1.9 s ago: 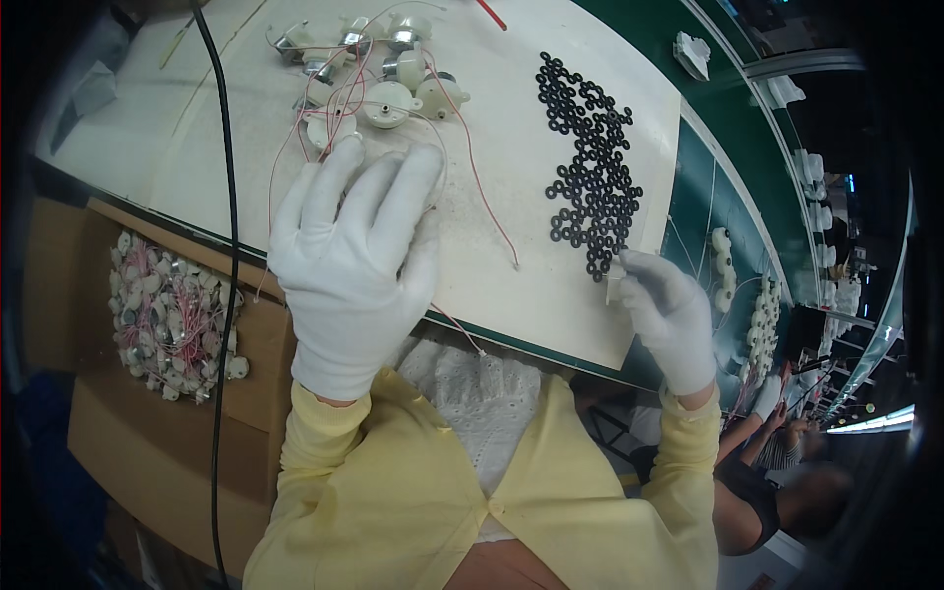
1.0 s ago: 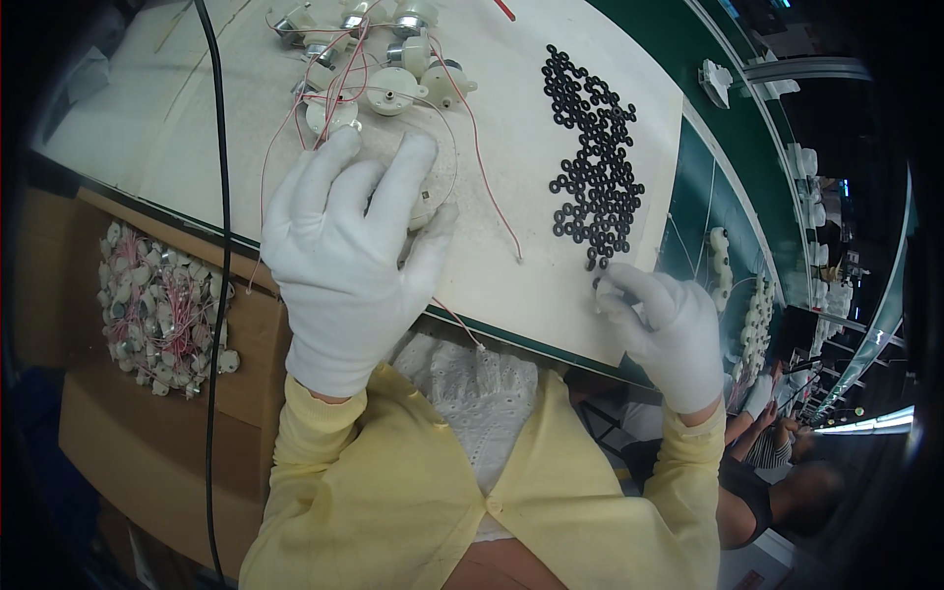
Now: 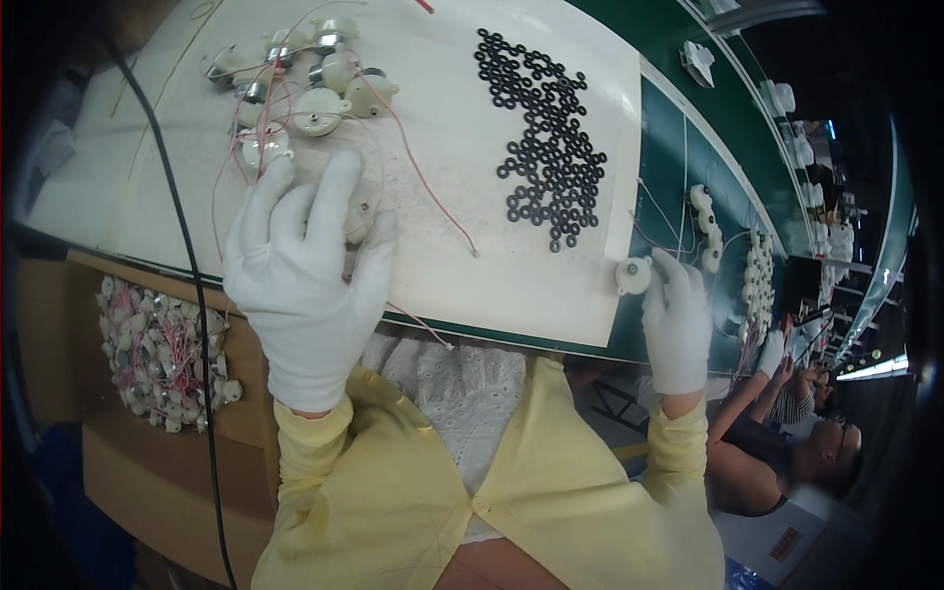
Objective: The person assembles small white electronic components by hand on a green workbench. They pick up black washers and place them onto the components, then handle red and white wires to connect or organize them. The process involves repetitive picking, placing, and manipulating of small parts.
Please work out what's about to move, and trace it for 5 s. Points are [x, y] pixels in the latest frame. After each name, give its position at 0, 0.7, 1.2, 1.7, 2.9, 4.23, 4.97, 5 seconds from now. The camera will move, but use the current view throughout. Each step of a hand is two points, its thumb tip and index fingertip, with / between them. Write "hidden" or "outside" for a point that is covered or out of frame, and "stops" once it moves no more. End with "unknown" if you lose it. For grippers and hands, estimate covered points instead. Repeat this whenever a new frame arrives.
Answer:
white motor with red wires: [634, 276] [695, 291] [703, 269] [717, 270] stops
white motor with red wires: [358, 217] [358, 217] [358, 217] hidden [471, 306] [439, 300] [678, 384] [688, 381]
white motor with red wires: [369, 94] [369, 94] [369, 94] [369, 94] hidden [396, 194] hidden hidden
black washer: [631, 270] [696, 289] hidden hidden hidden hidden hidden hidden
left hand: [363, 218]/[349, 153] [348, 213]/[332, 153] [338, 215]/[316, 156] [494, 366]/[481, 314] [412, 129]/[428, 80] [406, 183]/[400, 137] [424, 215]/[437, 157] [422, 215]/[438, 158]
right hand: [649, 274]/[657, 251] [669, 277]/[690, 271] [698, 278]/[711, 264] [684, 333]/[692, 258] [449, 330]/[435, 222] [416, 311]/[423, 249] [730, 383]/[644, 360] [737, 378]/[657, 365]

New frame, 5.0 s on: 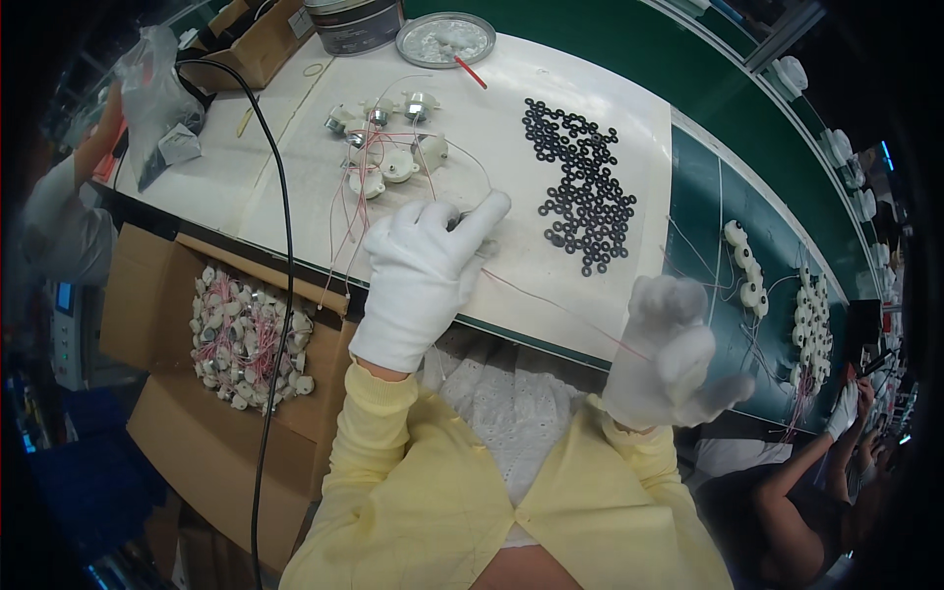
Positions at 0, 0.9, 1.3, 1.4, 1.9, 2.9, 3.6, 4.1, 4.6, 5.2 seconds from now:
white motor with red wires: [680, 361] hidden hidden hidden [640, 313] [589, 288] [604, 343] [664, 324] [654, 321] [745, 329]
black washer: hidden [560, 243] [554, 258] [566, 275] [566, 275] [569, 276] [628, 305] [661, 322] [662, 314] hidden
left hand: [483, 249]/[493, 201] [486, 247]/[486, 204] [487, 249]/[487, 205] [486, 249]/[487, 205] [483, 250]/[486, 206] [495, 251]/[491, 203] [494, 254]/[493, 203] [487, 247]/[488, 205] [477, 249]/[478, 206] [476, 252]/[472, 211]
right hand: [758, 388]/[668, 368] [574, 276]/[572, 245] [574, 300]/[567, 275] [589, 308]/[581, 278] [634, 319]/[636, 282] [585, 292]/[592, 270] [593, 346]/[601, 321] [674, 303]/[677, 298] [635, 326]/[662, 295] [738, 324]/[748, 328]

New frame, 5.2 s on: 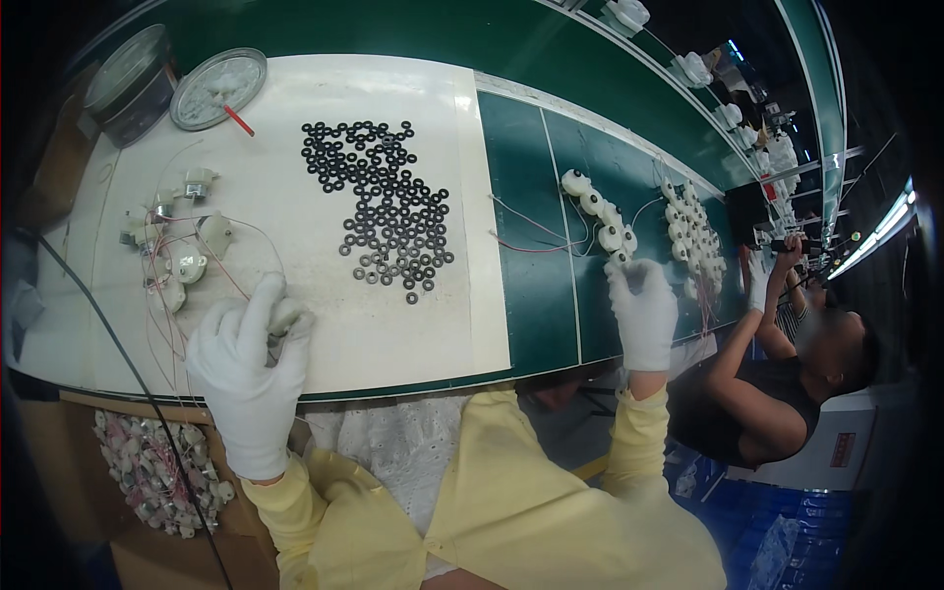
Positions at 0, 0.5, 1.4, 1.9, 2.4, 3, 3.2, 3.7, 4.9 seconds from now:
white motor with red wires: [285, 320] [291, 345] [663, 456] [502, 306] [478, 279] [455, 275] [472, 295] [469, 297] [596, 260]
white motor with red wires: [214, 235] [214, 235] [214, 235] [237, 261] [262, 287] hidden hidden hidden [298, 301]
black washer: hidden hidden hidden hidden [442, 278] [438, 282] [458, 299] hidden hidden
left hand: [298, 317]/[275, 280] [329, 341]/[274, 315] [275, 292]/[237, 242] [257, 239]/[245, 226] [271, 292]/[246, 264] [322, 293]/[296, 267] [325, 292]/[298, 268] [325, 295]/[300, 259] [306, 298]/[293, 266]
right hand: [609, 267]/[622, 265] [508, 339]/[524, 285] [598, 512]/[559, 388] [495, 318]/[486, 286] [481, 288]/[469, 257] [473, 282]/[440, 262] [489, 301]/[465, 286] [481, 303]/[463, 287] [591, 284]/[577, 264]

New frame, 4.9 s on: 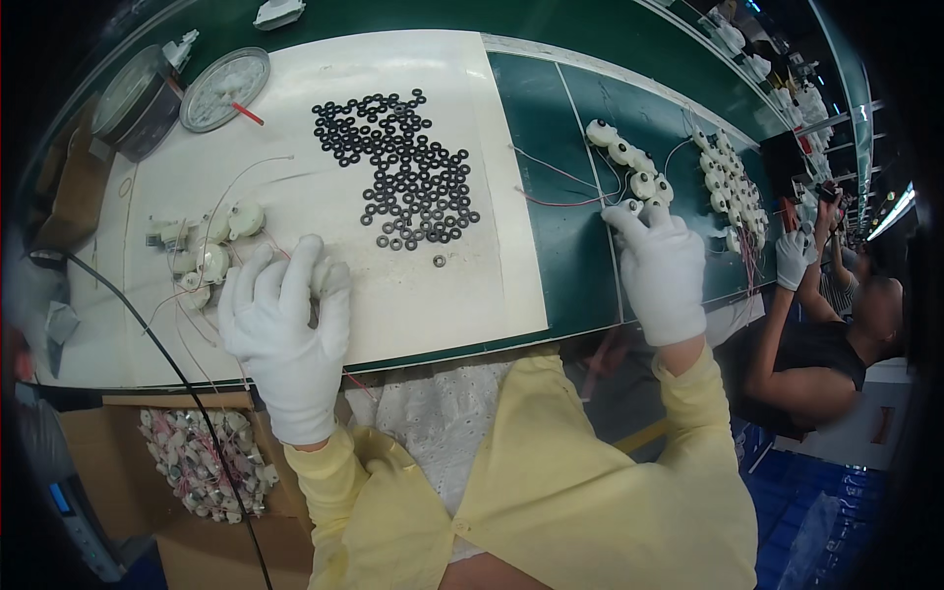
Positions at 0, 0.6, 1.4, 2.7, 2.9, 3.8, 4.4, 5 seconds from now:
white motor with red wires: [323, 277] [321, 325] [518, 377] [501, 253] [490, 253] [486, 278] [547, 261] hidden
white motor with red wires: [246, 220] [246, 220] [246, 220] hidden hidden [343, 277] [334, 282] [330, 279]
left hand: [332, 274]/[313, 243] [320, 306]/[298, 275] [330, 296]/[320, 299] [341, 272]/[323, 224] [345, 274]/[323, 242] [342, 277]/[324, 244] stops
right hand: [629, 238]/[611, 218] [388, 350]/[347, 291] [526, 474]/[495, 337] [500, 257]/[490, 228] [495, 260]/[483, 233] [499, 290]/[484, 266] [567, 251]/[576, 217] [593, 170]/[602, 136]

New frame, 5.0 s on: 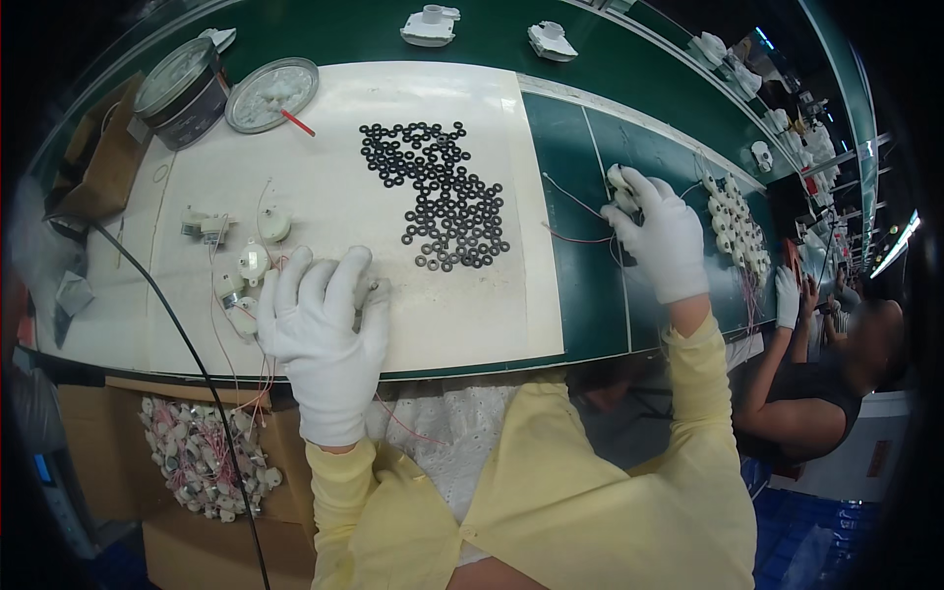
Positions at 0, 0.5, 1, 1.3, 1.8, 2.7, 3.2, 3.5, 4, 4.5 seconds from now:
white motor with red wires: [366, 289] [336, 329] [511, 345] [555, 295] [527, 251] [516, 265] [535, 294] [593, 272] [613, 260] [601, 249]
black washer: hidden hidden hidden hidden [496, 255] [499, 261] [565, 262] [595, 263] [601, 253] [608, 240]
left hand: [373, 289]/[361, 255] [349, 312]/[313, 285] [469, 308]/[463, 270] [312, 218]/[296, 194] [330, 245]/[315, 214] [367, 273]/[348, 231] [364, 274]/[350, 229] [363, 274]/[350, 231] [354, 277]/[344, 231] [350, 278]/[343, 232]
right hand: [611, 210]/[622, 179] [623, 205]/[629, 191] [537, 268]/[448, 306] [549, 259]/[532, 263] [529, 258]/[516, 232] [508, 272]/[513, 250] [529, 291]/[534, 274] [605, 260]/[599, 244] [589, 266]/[584, 236] [604, 278]/[612, 230]

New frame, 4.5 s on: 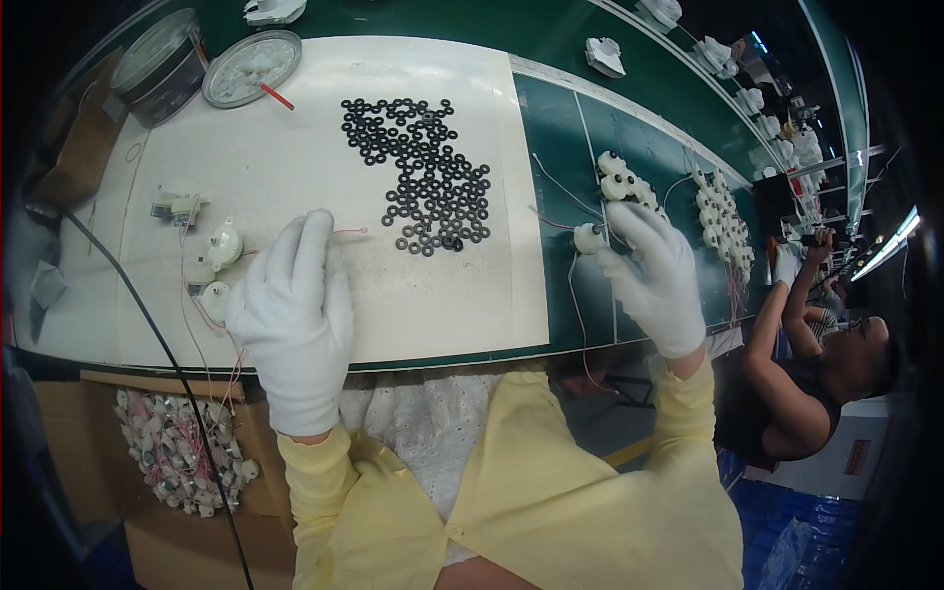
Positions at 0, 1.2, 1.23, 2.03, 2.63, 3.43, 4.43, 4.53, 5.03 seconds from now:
white motor with red wires: hidden [384, 322] [452, 318] [537, 257] [520, 226] [516, 249] [708, 270] [700, 260] [671, 245]
white motor with red wires: [217, 301] [217, 301] [217, 301] [217, 301] [256, 294] stops
white motor with red wires: [199, 276] [199, 276] [199, 276] [212, 290] [209, 266] stops
left hand: [327, 261]/[320, 212] [408, 297]/[386, 257] [442, 309]/[421, 270] [218, 289]/[199, 273] [282, 288]/[255, 266] [278, 285]/[250, 265] [253, 290]/[235, 267] [253, 286]/[235, 265] [243, 291]/[230, 265]
right hand: [591, 267]/[603, 218] [641, 262]/[605, 199] [654, 283]/[573, 206] [521, 242]/[530, 241] [529, 220]/[524, 202] [541, 248]/[521, 238] [731, 246]/[686, 254] [714, 238]/[687, 248] [681, 225]/[675, 219]

